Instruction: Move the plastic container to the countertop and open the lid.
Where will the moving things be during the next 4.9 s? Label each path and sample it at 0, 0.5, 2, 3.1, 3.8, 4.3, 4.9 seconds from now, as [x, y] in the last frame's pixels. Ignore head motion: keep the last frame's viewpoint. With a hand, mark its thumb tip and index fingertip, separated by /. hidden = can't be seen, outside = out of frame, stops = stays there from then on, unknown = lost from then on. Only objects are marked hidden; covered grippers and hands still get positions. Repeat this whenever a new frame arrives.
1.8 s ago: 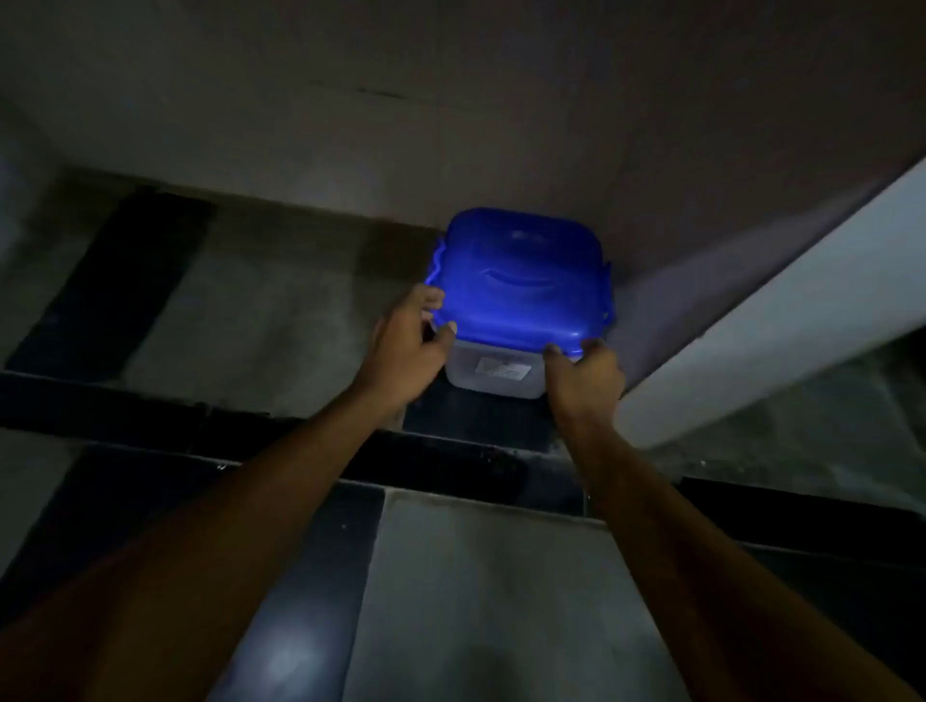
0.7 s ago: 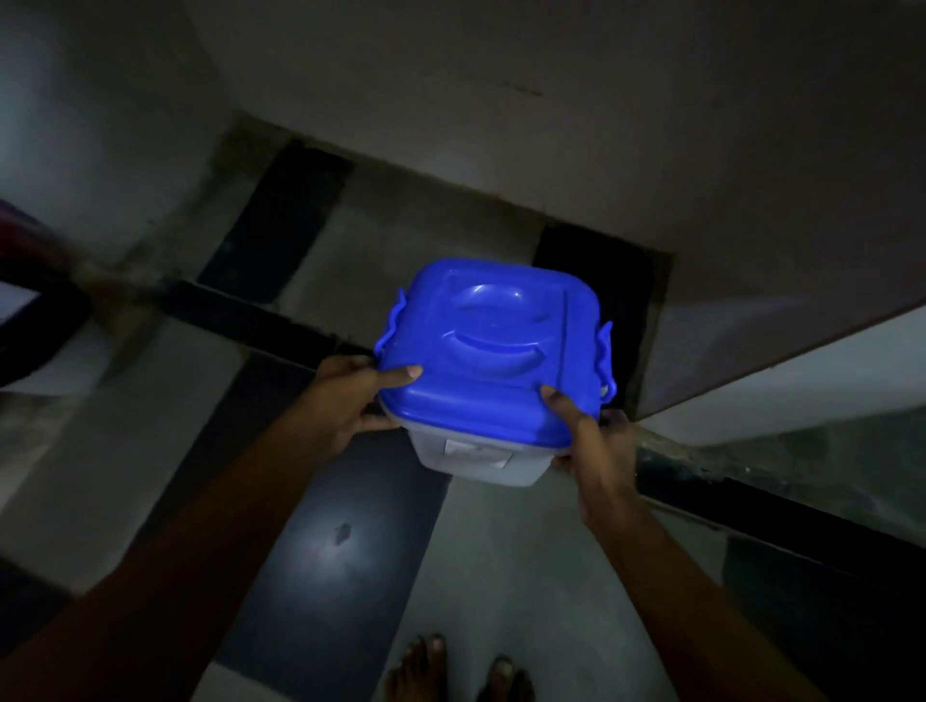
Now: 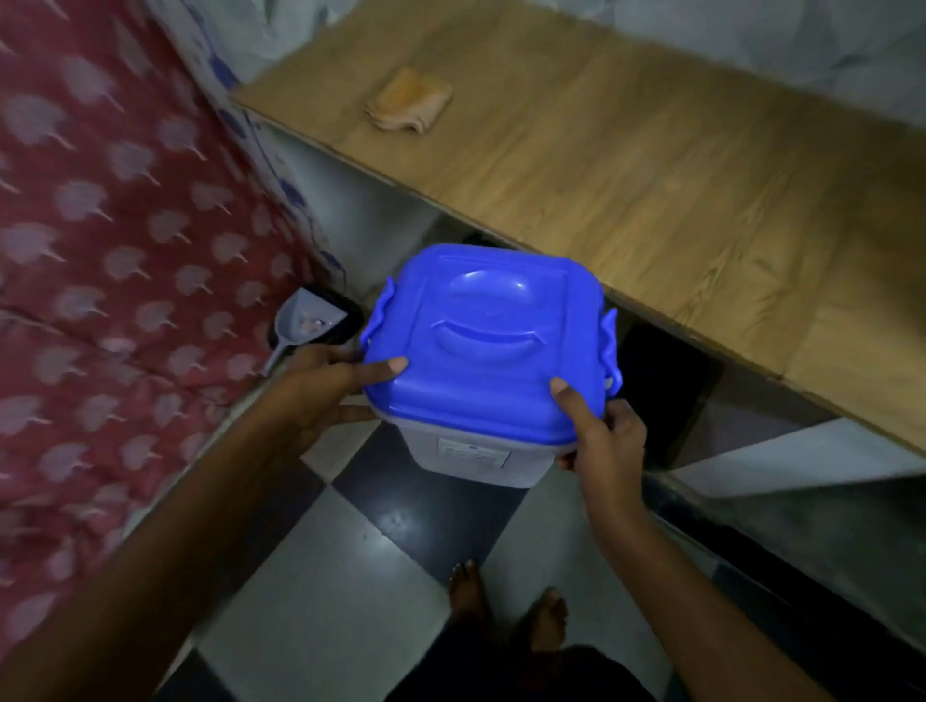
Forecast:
translucent plastic container: [480, 441] [522, 274] [597, 29] [634, 6] stops
blue plastic lid: [489, 339] [551, 130] outside outside stops
left hand: [408, 364]/[394, 354] [428, 137]/[417, 148] outside outside outside outside outside
right hand: [558, 384]/[578, 419] [677, 156]/[682, 226] outside outside outside outside outside

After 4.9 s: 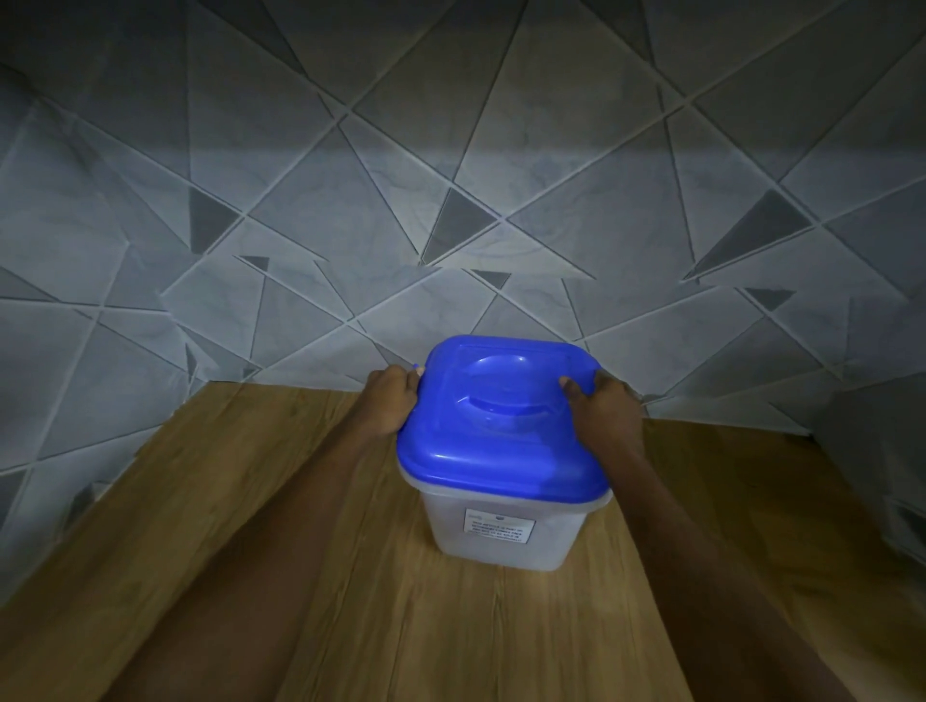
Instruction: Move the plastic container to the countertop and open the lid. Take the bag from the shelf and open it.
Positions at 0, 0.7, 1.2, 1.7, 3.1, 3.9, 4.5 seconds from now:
blue plastic lid: [505, 412] [505, 412] [505, 413] [515, 388] [732, 514] [732, 525] [732, 525]
left hand: [416, 367]/[409, 400] [397, 405]/[402, 413] [418, 368]/[434, 377] [435, 344]/[443, 360] [715, 574]/[659, 518] [692, 564]/[683, 540] [479, 445]/[479, 428]
right hand: [566, 377]/[591, 381] [568, 376]/[598, 379] [564, 360]/[576, 407] [585, 353]/[609, 357] [758, 557]/[760, 568] [753, 574]/[753, 572] [568, 430]/[574, 429]

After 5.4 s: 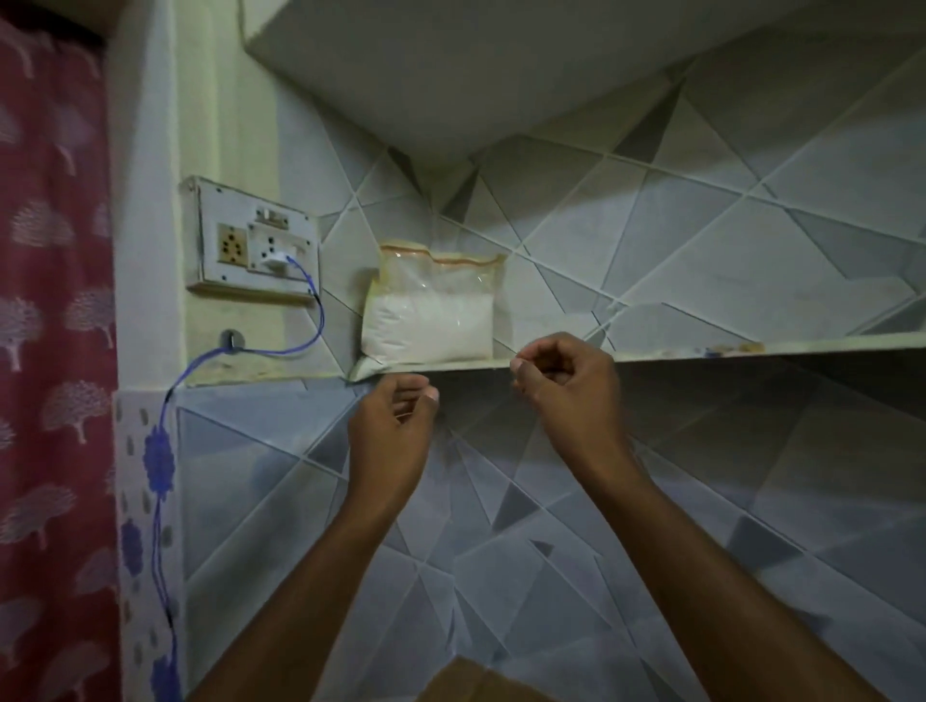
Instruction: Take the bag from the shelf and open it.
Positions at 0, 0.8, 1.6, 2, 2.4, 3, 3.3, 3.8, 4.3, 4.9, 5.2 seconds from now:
clear zip bag of white powder: [431, 308] [427, 309] [424, 301] [381, 294] [309, 322] [293, 495] [378, 614] [502, 686] outside outside outside
left hand: [432, 389]/[427, 385] [398, 277]/[381, 277] [378, 226]/[381, 231] [281, 200]/[294, 195] [159, 202]/[178, 218] [151, 378]/[168, 390] [254, 519]/[273, 521] [421, 596]/[424, 637] [535, 673]/[534, 698] outside outside
right hand: [517, 363]/[517, 361] [426, 290]/[432, 281] [461, 260]/[504, 256] [462, 243]/[468, 249] [406, 241]/[407, 245] [420, 395]/[421, 402] [493, 492]/[496, 502] [587, 566]/[593, 576] [629, 615]/[631, 617] [639, 645]/[658, 644] [660, 639]/[684, 644]

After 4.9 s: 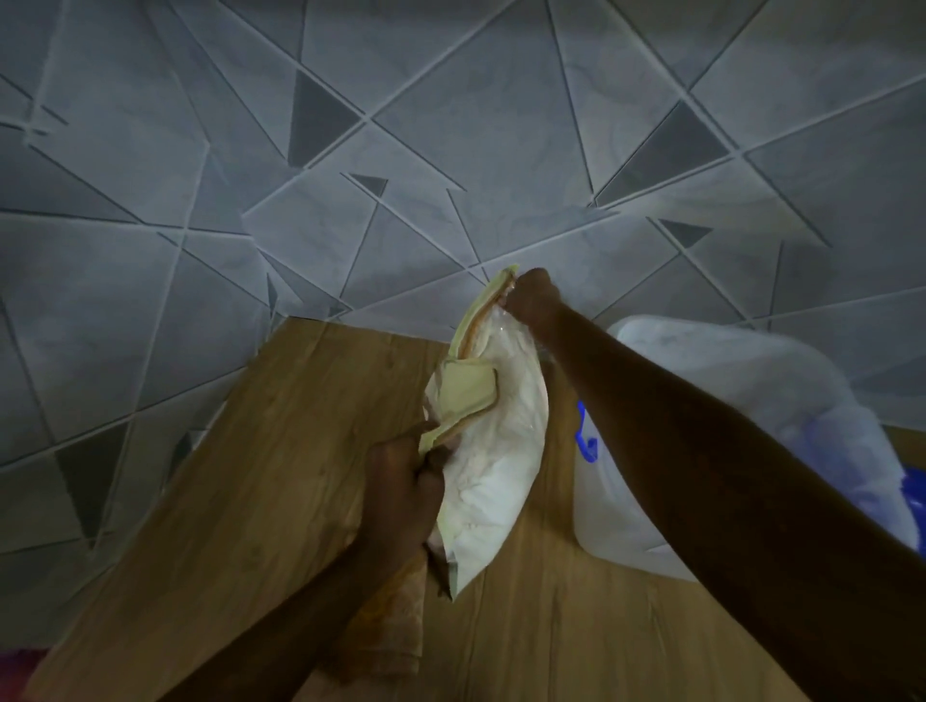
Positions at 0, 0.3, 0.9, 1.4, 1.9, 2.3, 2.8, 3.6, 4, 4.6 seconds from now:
clear zip bag of white powder: [488, 431] [494, 448] [496, 484] [495, 461] [491, 438] [496, 432] [498, 441] [497, 442] [502, 454] [498, 486]
left hand: [439, 441]/[451, 441] [484, 461]/[478, 469] [470, 514]/[456, 546] [471, 409]/[476, 422] [517, 271]/[513, 284] [530, 278]/[517, 283] [535, 291]/[502, 301] [526, 307]/[517, 295] [513, 366]/[501, 376] [495, 406]/[483, 412]
right hand: [501, 292]/[521, 285] [531, 287]/[554, 285] [486, 444]/[502, 390] [535, 331]/[540, 324] [545, 290]/[544, 294] [552, 280]/[545, 295] [548, 326]/[536, 339] [541, 352]/[528, 364] [547, 376]/[532, 394] [518, 468]/[502, 480]

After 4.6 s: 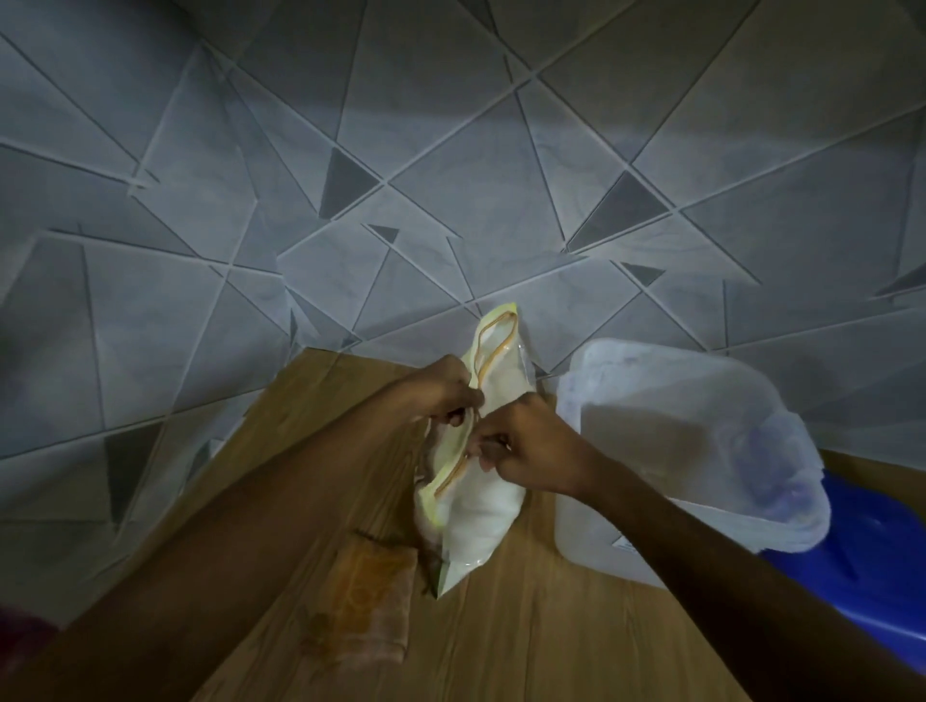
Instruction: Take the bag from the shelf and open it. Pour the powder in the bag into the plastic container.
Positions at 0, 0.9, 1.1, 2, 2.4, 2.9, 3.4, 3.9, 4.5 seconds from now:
clear zip bag of white powder: [475, 466] [476, 455] [476, 453] [482, 447] [468, 412] [425, 384] [423, 406] [417, 410] [403, 406]
left hand: [477, 405]/[467, 409] [452, 392]/[453, 388] [463, 398]/[462, 387] [480, 410]/[468, 392] [459, 337]/[452, 321] [390, 312]/[397, 299] [372, 344]/[375, 344] [336, 342]/[328, 358] [314, 364]/[314, 358]
right hand: [487, 439]/[476, 455] [502, 391]/[466, 364] [507, 412]/[480, 384] [518, 374]/[507, 373] [512, 320]/[501, 312] [479, 345]/[471, 333] [417, 378]/[416, 340] [415, 379]/[415, 362] [372, 367]/[374, 347]

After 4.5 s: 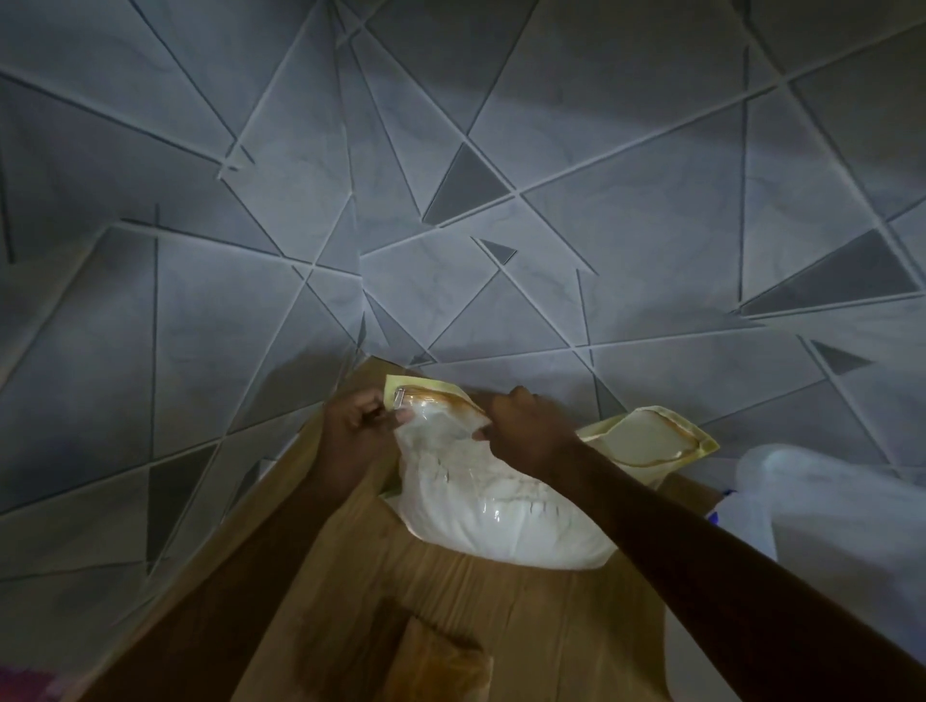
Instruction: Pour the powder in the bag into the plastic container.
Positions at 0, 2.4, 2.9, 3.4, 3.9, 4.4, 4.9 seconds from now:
clear zip bag of white powder: [509, 488] [650, 392] [767, 405] [853, 421] [889, 421] outside outside
right hand: [477, 430]/[478, 400] [872, 234]/[826, 251] outside outside outside outside outside

